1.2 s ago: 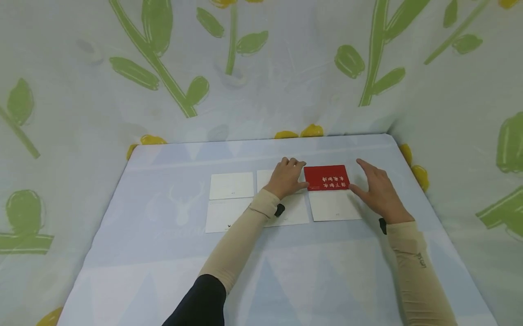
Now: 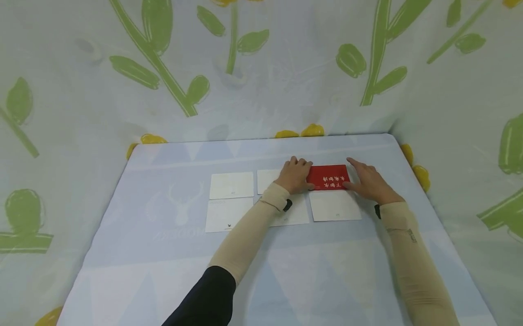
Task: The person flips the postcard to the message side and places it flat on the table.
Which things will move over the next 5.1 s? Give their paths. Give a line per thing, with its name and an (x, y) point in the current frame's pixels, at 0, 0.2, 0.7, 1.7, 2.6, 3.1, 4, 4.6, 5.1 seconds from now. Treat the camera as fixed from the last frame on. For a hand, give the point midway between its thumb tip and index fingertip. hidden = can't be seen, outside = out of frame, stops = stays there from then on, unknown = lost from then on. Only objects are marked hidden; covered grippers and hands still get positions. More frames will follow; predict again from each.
red postcard with white back: (328, 177) (329, 177) (328, 177) (330, 175) (332, 174) (333, 170) stops
right hand: (346, 173) (342, 171) (342, 171) (350, 174) (353, 173) (354, 169) (356, 166) (358, 167) (354, 168)

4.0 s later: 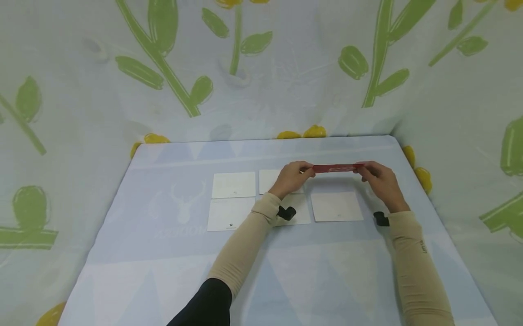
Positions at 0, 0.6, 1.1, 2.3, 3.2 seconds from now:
red postcard with white back: (335, 168) (335, 170) (333, 170) (328, 174) (327, 177)
left hand: (314, 170) (311, 166) (313, 169) (312, 177) (308, 180)
right hand: (358, 167) (359, 168) (355, 169) (347, 177) (345, 181)

